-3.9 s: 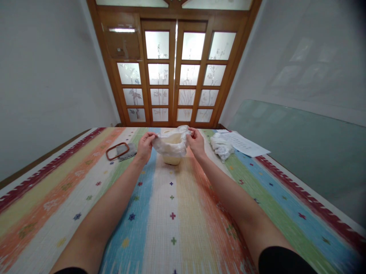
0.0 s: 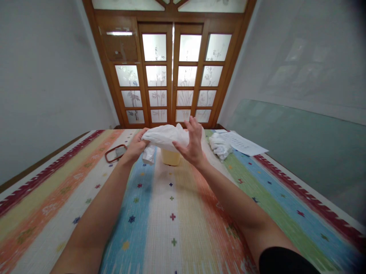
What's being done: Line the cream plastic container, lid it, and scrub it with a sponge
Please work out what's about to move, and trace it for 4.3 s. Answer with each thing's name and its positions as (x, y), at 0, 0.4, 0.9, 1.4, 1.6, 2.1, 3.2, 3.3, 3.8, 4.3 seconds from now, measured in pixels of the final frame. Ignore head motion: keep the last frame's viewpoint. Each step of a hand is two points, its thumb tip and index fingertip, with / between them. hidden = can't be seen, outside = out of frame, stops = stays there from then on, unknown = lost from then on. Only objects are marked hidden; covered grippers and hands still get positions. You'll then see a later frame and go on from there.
white plastic bag: (166, 137) (168, 144) (180, 144) (159, 141) (154, 137) (160, 146) (172, 141) (173, 144) (166, 149) (170, 142)
left hand: (155, 139)/(154, 135) (167, 149)/(169, 144) (181, 160)/(179, 141) (147, 134)/(148, 132) (131, 130)/(131, 129) (140, 141)/(140, 128) (152, 146)/(155, 147) (149, 145)/(154, 145) (160, 151)/(163, 149) (154, 148)/(160, 148)
right hand: (173, 142)/(182, 121) (179, 145)/(177, 146) (186, 133)/(186, 134) (173, 154)/(172, 151) (184, 154)/(180, 153) (183, 141)/(186, 140) (197, 136)/(203, 130) (199, 133)/(202, 128) (168, 155)/(165, 136) (187, 144)/(181, 140)

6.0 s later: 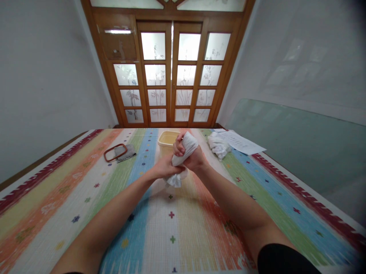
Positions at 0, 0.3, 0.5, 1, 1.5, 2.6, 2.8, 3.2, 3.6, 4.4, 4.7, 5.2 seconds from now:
left hand: (183, 169)/(181, 162) (180, 170)/(176, 167) (179, 170)/(175, 168) (177, 168)/(177, 165) (174, 165)/(175, 165) (174, 154)/(176, 157) (179, 153)/(179, 160) (177, 161)/(177, 164) (178, 161)/(176, 162) (171, 158)/(175, 153) (167, 155)/(172, 153) (167, 155)/(173, 153)
right hand: (182, 139)/(180, 140) (182, 139)/(180, 140) (182, 139)/(180, 140) (183, 138)/(182, 139) (183, 138)/(181, 138) (183, 132)/(180, 138) (183, 132)/(180, 138) (178, 137)/(175, 141) (182, 136)/(178, 143) (188, 132)/(186, 141) (198, 127)/(191, 141) (200, 126)/(195, 145)

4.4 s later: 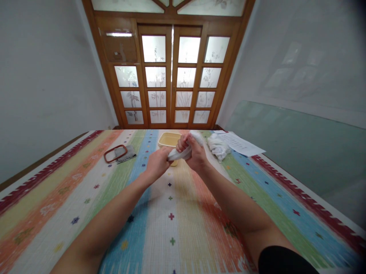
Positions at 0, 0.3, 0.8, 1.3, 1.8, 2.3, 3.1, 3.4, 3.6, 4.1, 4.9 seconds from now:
white plastic bag: (182, 153) (181, 153) (179, 155) (178, 153) (190, 143) (191, 141) (190, 146) (180, 153) (177, 158) (182, 152) (187, 146)
left hand: (171, 159)/(175, 154) (167, 156)/(172, 154) (167, 156)/(173, 154) (167, 155)/(170, 153) (169, 157)/(172, 156) (173, 162)/(174, 164) (178, 163)/(178, 161) (168, 159)/(173, 158) (168, 160)/(173, 158) (169, 157)/(172, 158) (169, 160)/(171, 159)
right hand: (188, 133)/(186, 142) (197, 129)/(191, 142) (199, 128)/(195, 147) (201, 128)/(195, 146) (177, 145)/(174, 148) (182, 141)/(182, 158) (186, 138)/(185, 153) (185, 140)/(184, 150) (192, 134)/(190, 151) (199, 133)/(191, 145) (184, 138)/(186, 151)

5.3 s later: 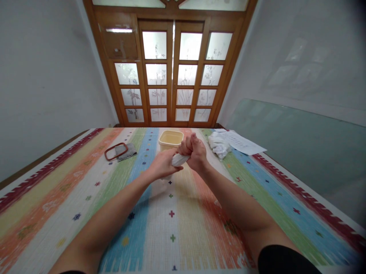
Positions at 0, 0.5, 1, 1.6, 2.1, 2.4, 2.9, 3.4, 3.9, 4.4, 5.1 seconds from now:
brown plastic rim lid: (116, 151) (116, 151) (116, 151) (116, 151) (116, 151) (116, 151) (99, 148) (98, 143) (108, 151) (113, 144) (110, 151)
white plastic bag: (180, 159) (182, 152) (190, 144) (157, 159) (135, 163) (131, 160) (127, 151) (110, 152) (110, 155) (115, 157) (99, 157)
left hand: (181, 167)/(179, 158) (174, 162)/(176, 164) (179, 160)/(177, 163) (146, 161)/(150, 160) (121, 162)/(125, 161) (117, 160)/(120, 152) (105, 152)/(106, 152) (100, 151)/(99, 149) (113, 157)/(113, 157) (116, 153)/(117, 151) (116, 158)/(117, 158)
right hand: (194, 132)/(193, 149) (202, 127)/(197, 143) (182, 138)/(187, 152) (170, 146)/(177, 159) (144, 171)/(143, 161) (147, 165)/(144, 164) (142, 155)/(141, 153) (120, 162)/(116, 159) (119, 167)/(118, 163) (119, 173)/(119, 168) (143, 177)/(140, 172)

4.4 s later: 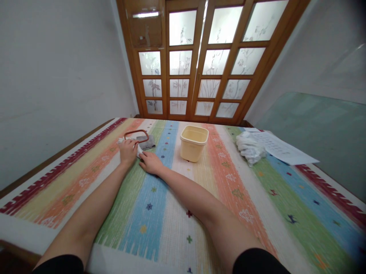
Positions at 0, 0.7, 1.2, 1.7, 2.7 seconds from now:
white plastic bag: (136, 148) (123, 147) stops
crumpled white plastic bag: (250, 147) (250, 147) (250, 147) (248, 143) (224, 150)
left hand: (138, 144)/(138, 143) (137, 149)/(138, 149) (139, 150)/(137, 147) (143, 150)/(142, 146) (156, 157)/(158, 155)
right hand: (139, 165)/(139, 159) (162, 172)/(159, 167) (201, 163)/(198, 164) (243, 151)/(253, 144) (232, 150)/(232, 148)

